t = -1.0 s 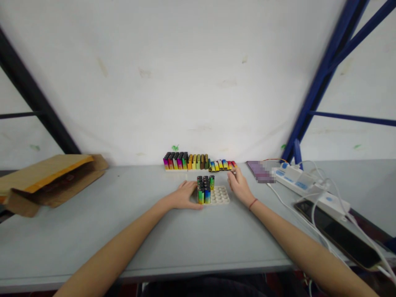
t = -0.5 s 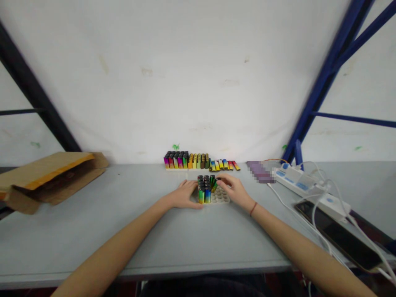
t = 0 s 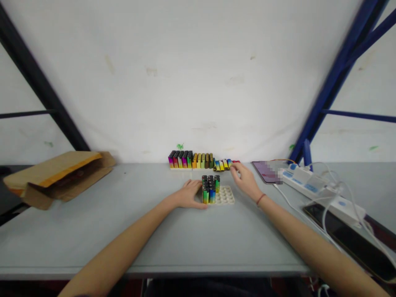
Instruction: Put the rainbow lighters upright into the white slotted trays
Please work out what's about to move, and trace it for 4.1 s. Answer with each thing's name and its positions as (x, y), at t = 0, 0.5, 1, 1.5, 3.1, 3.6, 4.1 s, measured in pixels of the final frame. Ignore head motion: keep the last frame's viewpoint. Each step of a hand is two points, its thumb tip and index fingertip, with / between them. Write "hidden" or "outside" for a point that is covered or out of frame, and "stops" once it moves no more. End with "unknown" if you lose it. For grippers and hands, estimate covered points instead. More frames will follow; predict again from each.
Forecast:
red-yellow lighter: (236, 163) (234, 168) (233, 173) (231, 177) hidden (239, 177) hidden

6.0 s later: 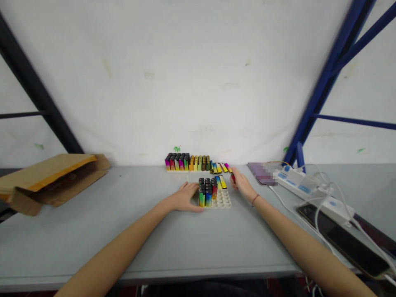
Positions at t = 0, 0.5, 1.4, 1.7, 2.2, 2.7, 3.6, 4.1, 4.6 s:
red-yellow lighter: (233, 178) (234, 179) (235, 179) (235, 181) (233, 185) (216, 194) stops

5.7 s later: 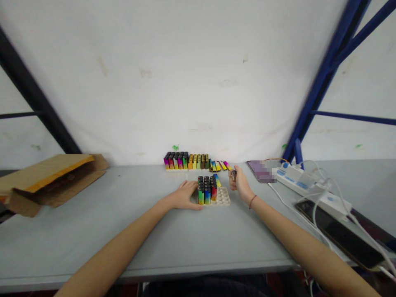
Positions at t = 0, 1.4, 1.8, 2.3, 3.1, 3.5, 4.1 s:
silver-yellow lighter: (234, 176) (232, 176) (230, 184) (217, 193) (214, 196) stops
right hand: (234, 164)/(231, 176) (231, 168)/(233, 175) (223, 170)/(225, 176) (219, 188)/(216, 188) (217, 185)/(217, 183) (220, 182)/(219, 183) unknown

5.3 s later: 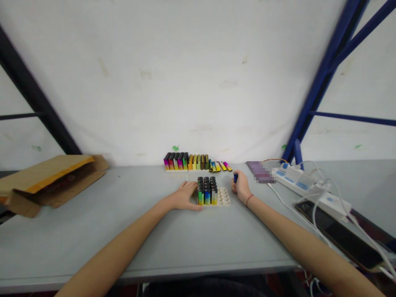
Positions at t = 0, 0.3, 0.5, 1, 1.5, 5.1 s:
blue-yellow lighter: hidden (234, 177) (233, 178) (228, 179) (219, 182) (218, 182)
magenta-yellow lighter: (228, 167) (228, 167) (228, 167) (228, 167) (228, 167) (230, 179)

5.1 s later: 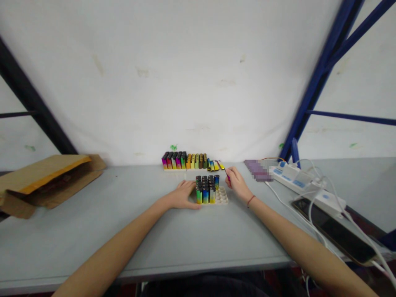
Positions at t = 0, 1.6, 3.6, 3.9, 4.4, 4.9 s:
magenta-yellow lighter: (228, 177) (217, 183) stops
silver-yellow lighter: (222, 165) (227, 168) (228, 179) (228, 179) (228, 178) (225, 179)

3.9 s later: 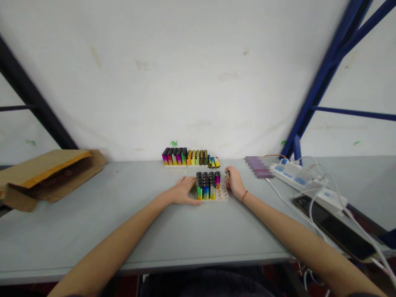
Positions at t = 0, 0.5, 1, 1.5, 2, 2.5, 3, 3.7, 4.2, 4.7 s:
silver-yellow lighter: (228, 175) (228, 174) (225, 175) (225, 177) (220, 184) stops
yellow gradient lighter: (217, 162) (217, 162) (217, 162) (217, 162) (217, 162) (217, 162) (217, 162) (217, 160) (223, 160) (227, 166)

